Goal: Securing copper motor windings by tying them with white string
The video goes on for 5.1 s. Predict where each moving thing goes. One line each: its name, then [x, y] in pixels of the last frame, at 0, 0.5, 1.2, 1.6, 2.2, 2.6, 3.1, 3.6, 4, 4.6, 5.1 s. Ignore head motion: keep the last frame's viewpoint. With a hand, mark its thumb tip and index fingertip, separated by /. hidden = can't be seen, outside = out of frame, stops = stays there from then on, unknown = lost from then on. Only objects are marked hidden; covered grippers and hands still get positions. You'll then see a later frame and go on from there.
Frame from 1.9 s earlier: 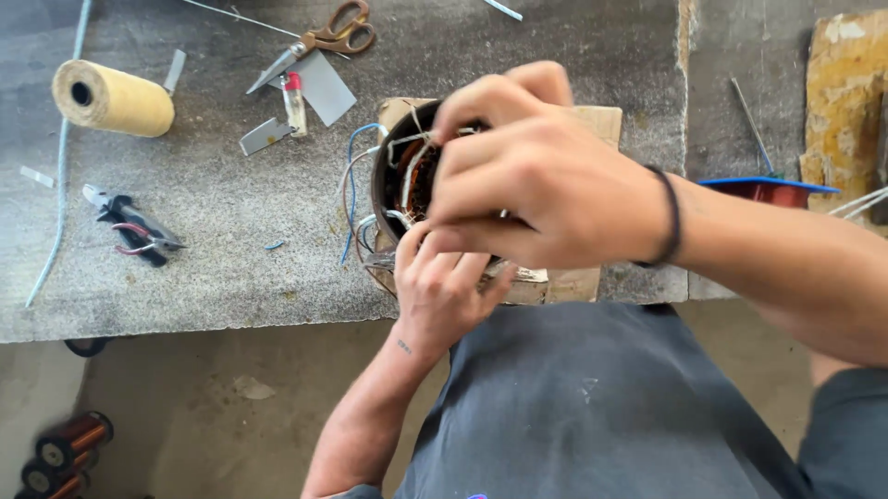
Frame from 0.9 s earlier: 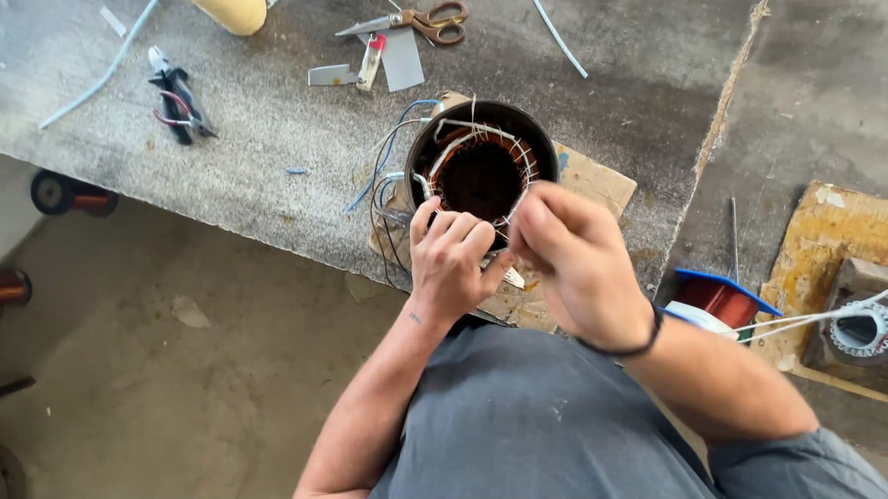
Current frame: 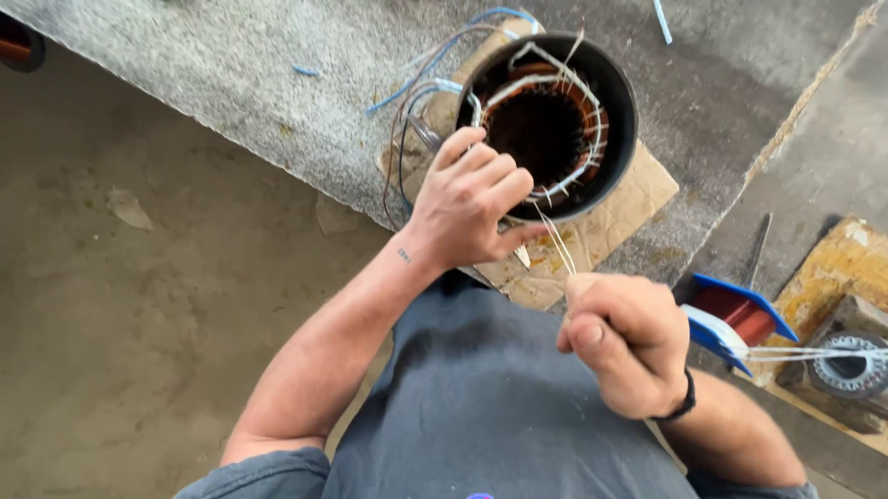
motor stator with copper windings in black housing: [545, 128] [548, 120] [533, 110] [536, 106] [540, 110] [542, 117] [542, 123] [544, 121] [539, 114] [537, 104] [547, 114]
white tying string: [558, 243] [573, 231] [600, 317] [605, 331] [570, 269] [573, 191] [640, 230] [697, 166] [598, 261] [574, 196] [561, 263]
left hand: [557, 228]/[515, 192] [559, 219]/[535, 190] [550, 195]/[519, 184] [543, 193]/[519, 185] [547, 200]/[525, 190] [555, 209]/[529, 189] [555, 218]/[530, 194] [557, 212]/[530, 193] [548, 205]/[520, 192] [567, 204]/[523, 199] [540, 212]/[513, 203]
right hand: [587, 327]/[574, 347] [609, 361]/[592, 372] [539, 180]/[548, 178] [531, 186]/[555, 201] [533, 200]/[556, 198] [599, 211]/[609, 244] [860, 305]/[690, 361] [678, 184]/[778, 91] [610, 178]/[649, 194] [610, 39]/[598, 95] [572, 166]/[555, 220]

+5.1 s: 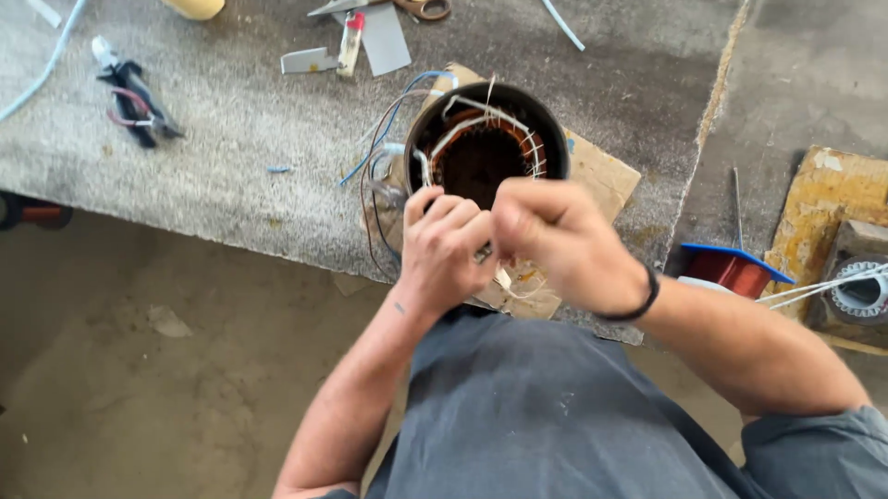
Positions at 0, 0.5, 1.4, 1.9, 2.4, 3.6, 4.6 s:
motor stator with copper windings in black housing: [487, 158] [486, 162] [493, 161] [486, 149] [475, 145] [481, 141] [482, 148]
white tying string: [522, 292] [484, 283] [495, 261] [474, 280] [550, 297] [507, 272] [536, 217]
left hand: [509, 242]/[482, 241] [500, 251]/[477, 220] [500, 236]/[486, 217] [486, 207]/[486, 213] [480, 201]/[471, 220] [477, 185]/[478, 199] [499, 218]/[486, 208]
right hand: [503, 210]/[508, 256] [502, 237]/[505, 283] [518, 322]/[529, 348] [520, 337]/[523, 323] [506, 207]/[509, 196] [515, 225]/[519, 206] [599, 228]/[556, 235]

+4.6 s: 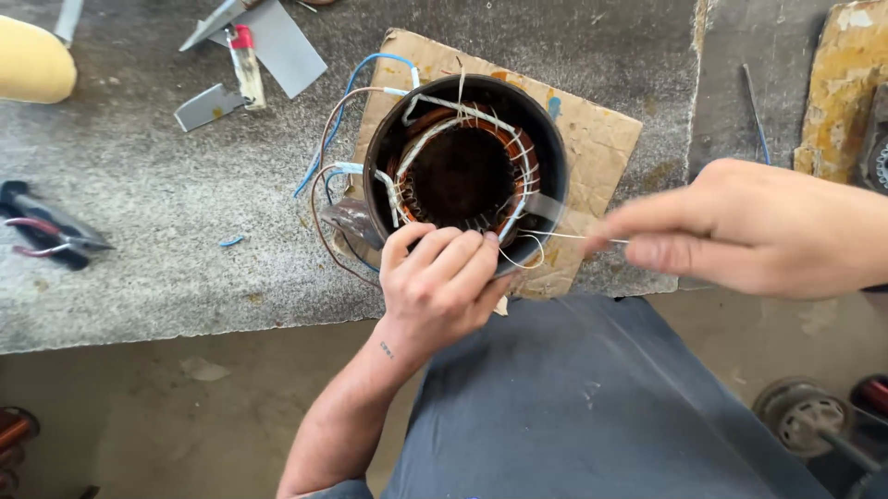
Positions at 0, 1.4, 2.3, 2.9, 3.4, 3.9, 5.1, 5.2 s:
motor stator with copper windings in black housing: [466, 177] [456, 169] [469, 179] [471, 163] [475, 150] [468, 146] stops
white tying string: [555, 237] [501, 218] [548, 286] [558, 317] [553, 262] [624, 290] [608, 341] [611, 338]
stained cardboard sheet: [590, 180] [590, 180] [588, 224] [574, 241] [594, 199] [576, 108] stops
left hand: [516, 263]/[494, 246] [535, 264]/[496, 235] [522, 257]/[487, 229] [529, 245]/[484, 216] [532, 238]/[502, 222] [496, 222]/[494, 219] [517, 229]/[496, 219] [517, 229]/[498, 219]
right hand: [644, 247]/[587, 255] [497, 70]/[483, 169] [584, 326]/[616, 355] [586, 423]/[616, 397] [598, 417]/[622, 385] [701, 295]/[696, 279] [529, 197]/[532, 200] [540, 189]/[533, 196]

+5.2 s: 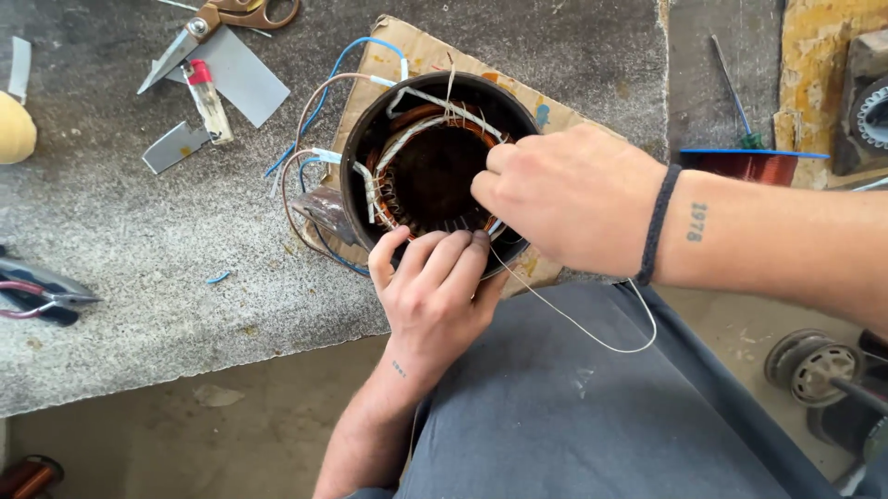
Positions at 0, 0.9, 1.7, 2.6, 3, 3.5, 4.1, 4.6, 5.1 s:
motor stator with copper windings in black housing: [444, 176] [448, 179] [446, 185] [442, 169] [447, 172] [450, 172] [441, 173] [438, 172] [425, 176]
white tying string: [610, 345] [614, 323] [528, 235] [510, 241] [517, 245] [525, 265] [502, 297] [495, 288] [547, 270]
stained cardboard sheet: [555, 118] [555, 118] [555, 118] [555, 118] [555, 118] [567, 217] [521, 292] [512, 267] [512, 267]
left hand: [503, 253]/[484, 243] [513, 257]/[488, 241] [510, 260]/[485, 245] [507, 245]/[486, 239] [503, 251]/[484, 243] [511, 258]/[480, 248] [484, 264]/[456, 245] [472, 265]/[457, 248] [435, 250]/[448, 243]
right hand: [522, 206]/[517, 213] outside/[750, 438] [535, 289]/[553, 240] [525, 211]/[527, 256] [515, 316]/[538, 336] [542, 361]/[554, 369] [521, 381]/[539, 386] [542, 428]/[558, 407] [620, 348]/[600, 337]

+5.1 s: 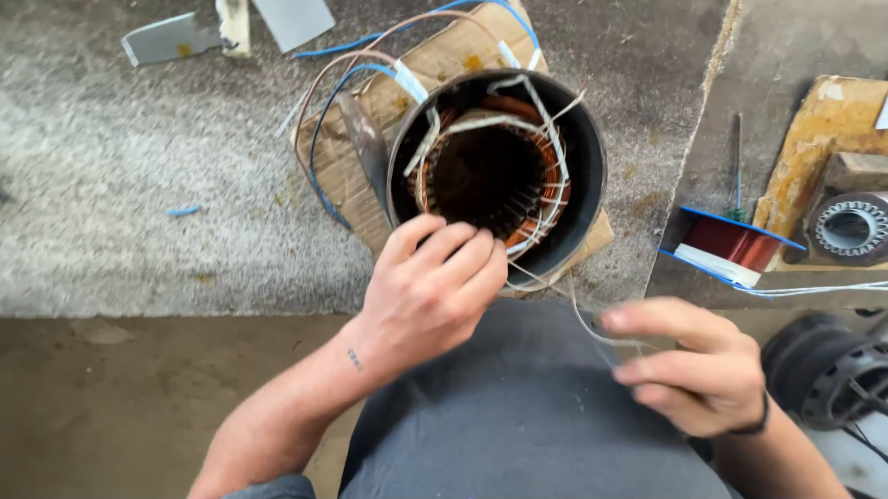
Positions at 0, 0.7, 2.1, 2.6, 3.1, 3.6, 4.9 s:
white tying string: [572, 299] [567, 278] [590, 291] [563, 282] [524, 264] [667, 364] [561, 217]
left hand: [490, 259]/[497, 252] [476, 251]/[486, 247] [503, 271]/[499, 253] [501, 278]/[498, 247] [511, 272]/[499, 255] [496, 273]/[505, 255] [516, 281]/[489, 248]
right hand: [637, 395]/[611, 377] [621, 251]/[628, 232] [516, 198]/[526, 204] [524, 206]/[534, 210] [518, 237]/[536, 241] outside/[736, 473] [578, 223]/[601, 192]

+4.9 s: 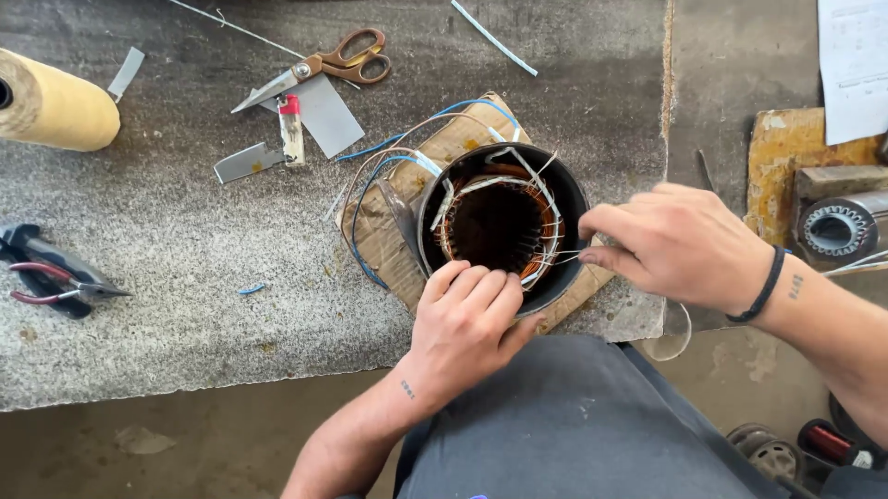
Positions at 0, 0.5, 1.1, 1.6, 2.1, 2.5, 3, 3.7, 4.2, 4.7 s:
motor stator with copper windings in black housing: [502, 227] [499, 229] [505, 220] [506, 216] [506, 222] [504, 217] [508, 211] [520, 220] [522, 242] [523, 244]
white tying string: [569, 256] [557, 264] [634, 179] [680, 228] [590, 295] [596, 308] [604, 316] [590, 325] [598, 329] [608, 348]
stained cardboard sheet: [576, 291] [576, 291] [576, 291] [576, 291] [551, 333] [553, 321] [553, 321] [535, 341] [568, 358] [548, 365]
left hand: [540, 310]/[513, 287] [527, 290]/[497, 302] [534, 287]/[514, 288] [526, 281]/[509, 290] [539, 281]/[516, 282] [537, 275]/[513, 270] [542, 274]/[518, 262] [553, 281]/[528, 273] [589, 289]/[545, 276] [582, 304]/[532, 290]
right hand: [584, 258]/[598, 231] [567, 254]/[584, 252] [560, 264]/[563, 288] [589, 300]/[576, 334] [621, 318]/[642, 350] [650, 368]/[673, 366] [665, 389]/[688, 387] [632, 358]/[645, 373] [614, 317]/[648, 339] [604, 390]/[644, 410]

